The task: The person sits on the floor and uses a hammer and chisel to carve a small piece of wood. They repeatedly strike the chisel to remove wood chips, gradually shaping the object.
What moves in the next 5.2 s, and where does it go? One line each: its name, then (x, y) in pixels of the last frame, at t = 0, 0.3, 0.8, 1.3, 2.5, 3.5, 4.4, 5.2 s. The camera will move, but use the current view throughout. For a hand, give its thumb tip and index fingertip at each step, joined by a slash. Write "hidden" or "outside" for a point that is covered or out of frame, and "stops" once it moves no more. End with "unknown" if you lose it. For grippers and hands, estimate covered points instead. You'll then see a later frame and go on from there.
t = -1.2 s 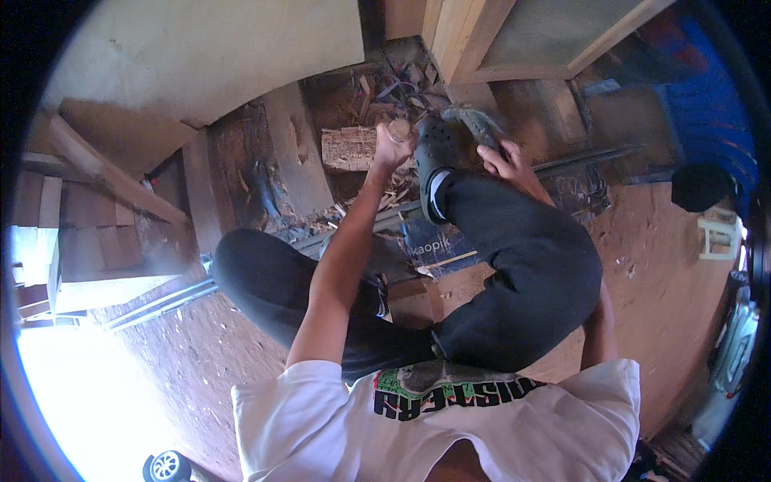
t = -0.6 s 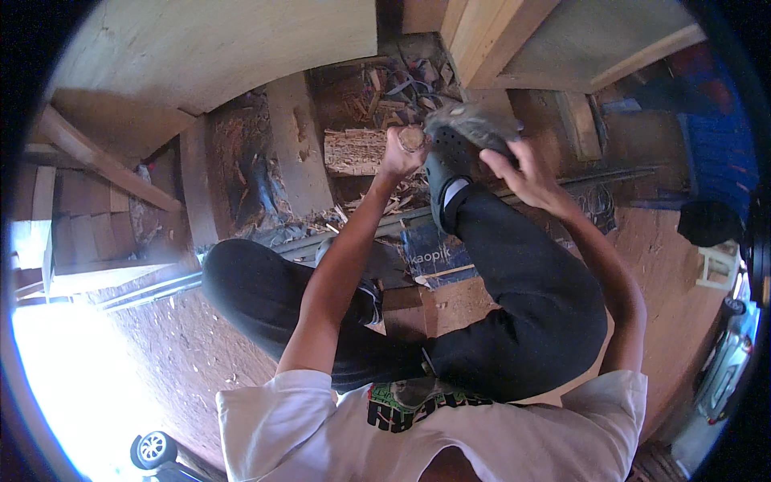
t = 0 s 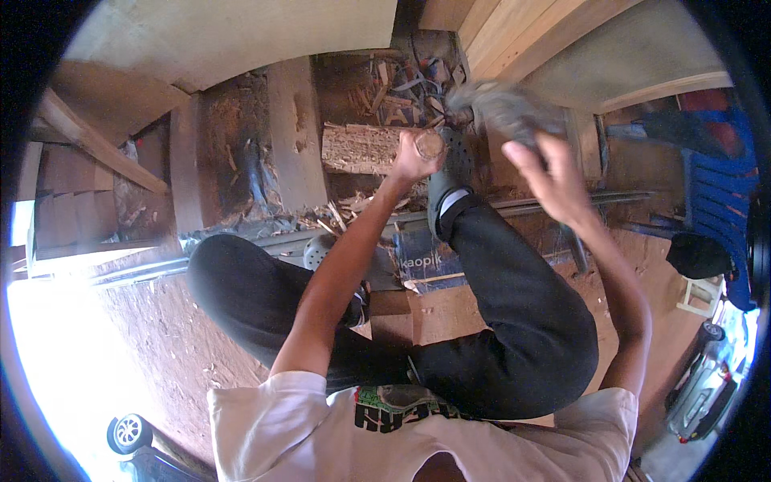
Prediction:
steel claw hammer: (518, 128) (516, 148) (509, 128) (519, 123) (496, 150) (490, 172) (518, 183) (514, 186)
wooden-handled chisel: (426, 147) (427, 141) (427, 141) (427, 143) (424, 138) (411, 107) (412, 108) (388, 120)
left hand: (441, 151)/(433, 152) (441, 147)/(434, 147) (441, 142)/(433, 142) (442, 139)/(437, 140) (444, 143)/(440, 140) (426, 95)/(416, 99) (430, 98)/(420, 92) (409, 114)/(386, 106)
right hand: (516, 153)/(516, 151) (507, 165)/(508, 159) (508, 150)/(516, 147) (511, 154)/(514, 155) (482, 163)/(484, 158) (486, 178)/(489, 194) (515, 195)/(515, 210) (515, 199)/(508, 208)

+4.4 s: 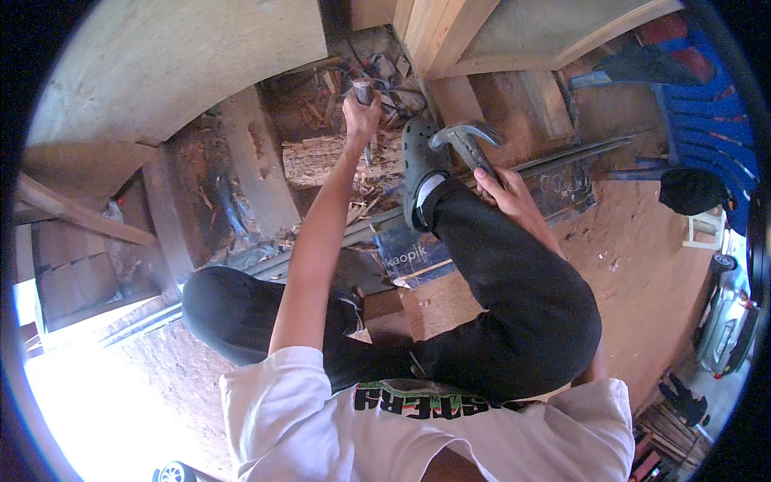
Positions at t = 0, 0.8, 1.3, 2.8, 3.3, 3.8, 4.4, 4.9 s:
steel claw hammer: (477, 160) (473, 164) (475, 167) (468, 166) (479, 153) (451, 111) (458, 110) (454, 116)
wooden-handled chisel: (364, 108) (339, 127) (345, 133) (349, 130) (383, 122) stops
left hand: (379, 94)/(368, 90) (357, 116)/(334, 114) (364, 122)/(340, 124) (369, 120)/(349, 116) (398, 121)/(388, 109) (404, 120)/(392, 110) (403, 119)/(394, 111) (406, 129)/(395, 122)
right hand: (476, 173)/(481, 188) (475, 178)/(474, 187) (475, 179)/(474, 185) (468, 180)/(469, 187) (469, 161)/(467, 157) (435, 109)/(452, 126) (446, 112)/(457, 122) (442, 119)/(452, 126)

